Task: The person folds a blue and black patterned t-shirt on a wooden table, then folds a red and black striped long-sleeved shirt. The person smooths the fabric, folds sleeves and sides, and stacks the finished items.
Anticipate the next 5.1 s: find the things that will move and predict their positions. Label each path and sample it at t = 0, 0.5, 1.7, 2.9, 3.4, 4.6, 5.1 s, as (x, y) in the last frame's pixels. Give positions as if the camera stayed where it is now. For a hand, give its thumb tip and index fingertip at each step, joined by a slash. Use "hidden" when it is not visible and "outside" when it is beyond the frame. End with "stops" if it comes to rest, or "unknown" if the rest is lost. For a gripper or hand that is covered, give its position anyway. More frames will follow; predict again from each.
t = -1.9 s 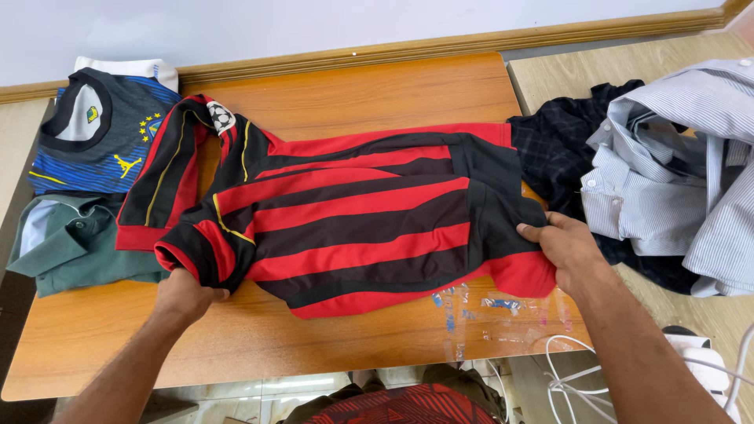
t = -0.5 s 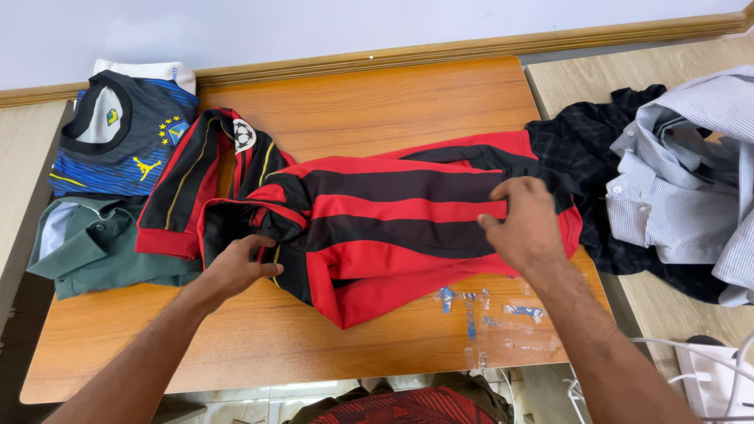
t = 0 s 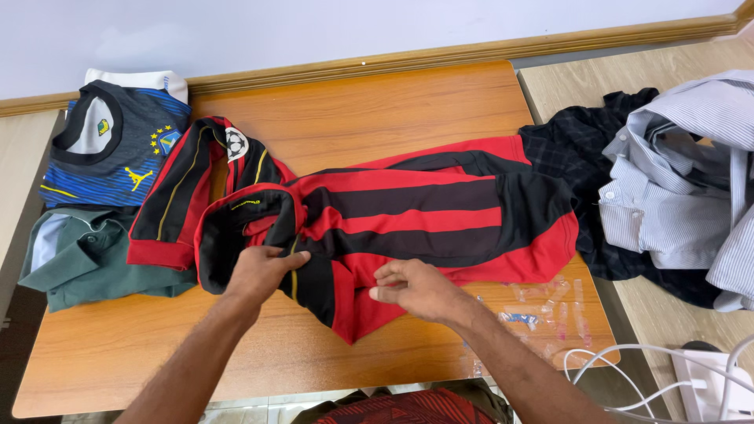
red and black striped long-sleeved shirt: (371, 224) (366, 214) (365, 206) (360, 236) (344, 219) (329, 211) (339, 215)
left hand: (307, 257)/(298, 258) (264, 201)/(284, 203) (194, 152)/(235, 145) (254, 294)/(253, 307) (166, 218)/(182, 230) (225, 273)/(217, 295) (241, 277)/(236, 286)
right hand: (375, 294)/(377, 277) (373, 204)/(356, 215) (305, 222)/(266, 242) (518, 231)/(559, 224) (548, 183)/(548, 192) (454, 212)/(456, 214) (471, 241)/(504, 235)

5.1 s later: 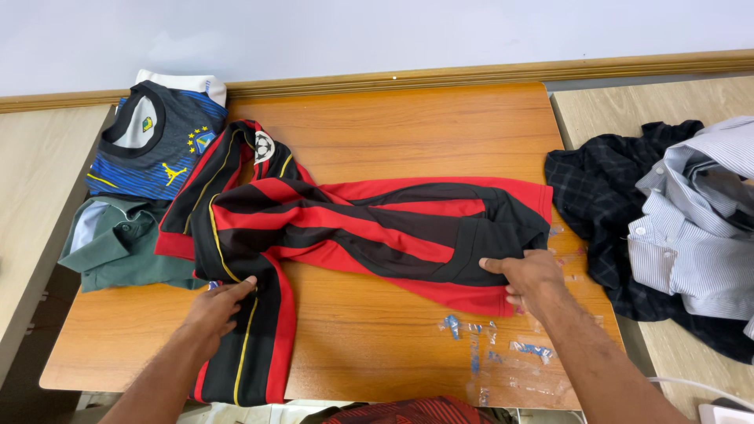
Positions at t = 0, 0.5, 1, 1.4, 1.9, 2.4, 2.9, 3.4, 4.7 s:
red and black striped long-sleeved shirt: (353, 226) (352, 217) (354, 225) (356, 229) (364, 220) (341, 2) (401, 180) (392, 210) (395, 201)
left hand: (254, 279)/(249, 287) (246, 293)/(212, 283) (256, 276)/(258, 273) (290, 292)/(283, 301) (207, 201)/(222, 215) outside (228, 219)/(234, 226) (237, 327)/(219, 306) (257, 271)/(253, 289)
right hand: (484, 263)/(520, 259) (530, 217)/(539, 223) (521, 207)/(526, 211) (542, 206)/(546, 212) (595, 207)/(593, 212) outside (567, 226)/(577, 218) (569, 292)/(579, 254) (495, 260)/(523, 241)

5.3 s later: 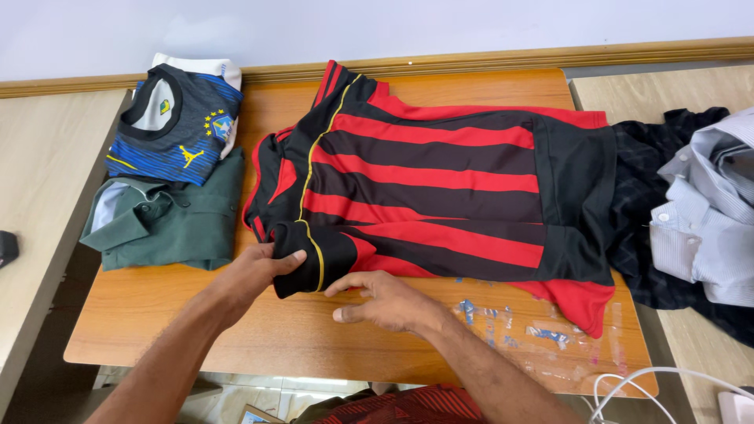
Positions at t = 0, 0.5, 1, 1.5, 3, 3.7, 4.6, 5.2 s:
red and black striped long-sleeved shirt: (424, 194) (425, 193) (431, 190) (426, 191) (410, 210) (397, 205) (401, 211) (403, 213)
left hand: (302, 250)/(306, 263) (280, 218)/(295, 223) (282, 214)/(297, 219) (303, 296)/(297, 263) (198, 339)/(180, 360) (250, 283)/(225, 292) (241, 271)/(195, 276) (268, 304)/(269, 238)
right hand: (333, 322)/(327, 296) (305, 297)/(310, 278) (330, 287)/(340, 260) (330, 243)/(321, 257) (566, 309)/(578, 271) (564, 279)/(573, 274) (580, 302)/(591, 293) (582, 305)/(636, 286)

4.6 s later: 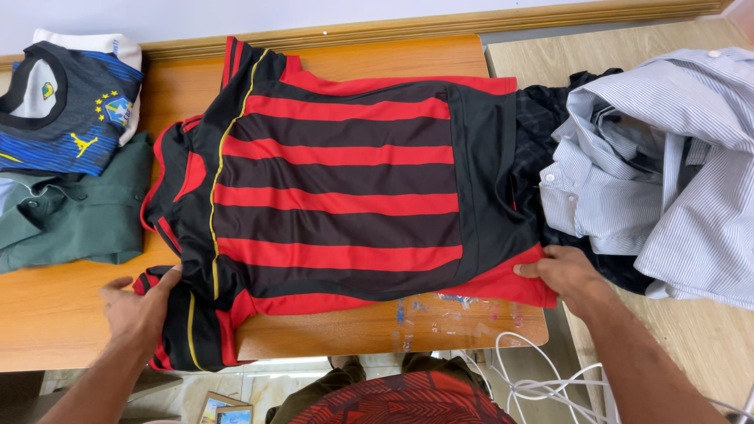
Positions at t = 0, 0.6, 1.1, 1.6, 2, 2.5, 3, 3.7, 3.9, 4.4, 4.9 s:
red and black striped long-sleeved shirt: (342, 198) (343, 200) (344, 199) (347, 196) (348, 202) (359, 189) (360, 191) (361, 193) stops
left hand: (178, 275)/(129, 285) (211, 305)/(205, 238) (194, 306)/(204, 261) (187, 321)/(154, 305) (179, 278)/(186, 284) (305, 211)/(309, 215) (334, 258)/(333, 241) (321, 302)/(313, 264) (319, 288)/(314, 270) (198, 67)/(188, 36) (241, 254)/(224, 217)
right hand: (517, 272)/(528, 262) (521, 273)/(570, 251) (541, 285)/(560, 277) (533, 277)/(545, 276) (539, 260)/(554, 263) (328, 290)/(341, 234) (344, 246)/(348, 238) (499, 256)/(535, 230) (500, 269)/(546, 241) (510, 271)/(568, 248) (533, 283)/(597, 267)

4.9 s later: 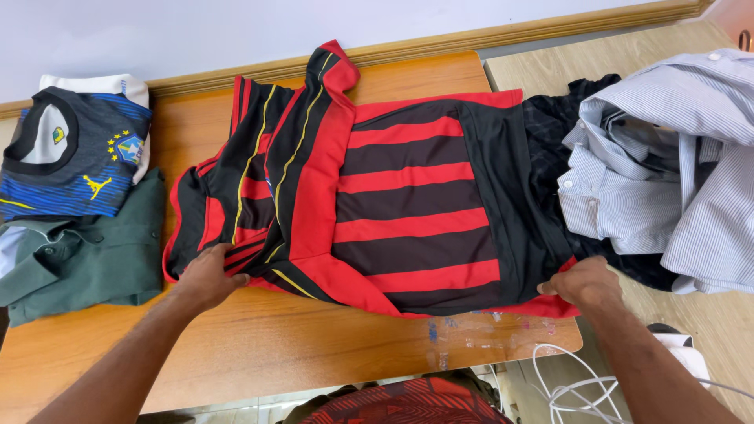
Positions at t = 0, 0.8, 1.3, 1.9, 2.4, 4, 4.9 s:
red and black striped long-sleeved shirt: (371, 210) (375, 210) (371, 221) (370, 218) (367, 215) (342, 206) (339, 170)
left hand: (248, 278)/(228, 242) (220, 265)/(215, 261) (212, 289)/(203, 294) (211, 293)/(202, 295) (210, 267)/(210, 273) (194, 278)/(198, 280) (156, 163)/(181, 155)
right hand: (541, 289)/(602, 268) (589, 283)/(600, 295) (549, 295)/(580, 282) (552, 273)/(569, 283) (560, 252)/(556, 254) (507, 223)/(506, 223) (508, 115)/(495, 109)

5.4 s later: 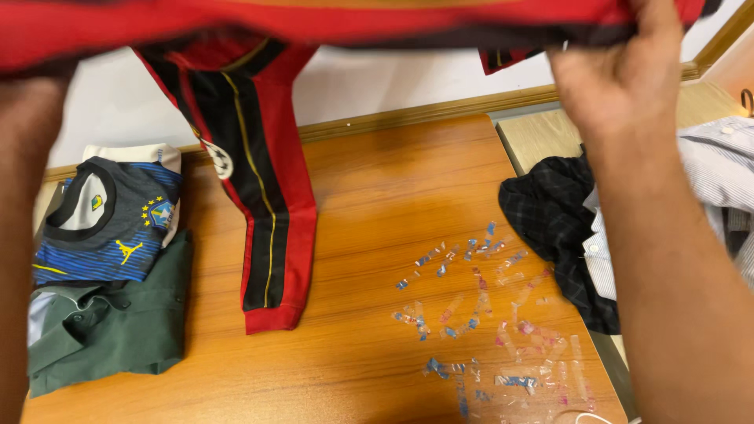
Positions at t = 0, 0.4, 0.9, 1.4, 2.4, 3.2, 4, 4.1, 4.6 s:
red and black striped long-sleeved shirt: (375, 248) (384, 264) (387, 274) (389, 279) (381, 270) (381, 270) (374, 268) (374, 269) (369, 259)

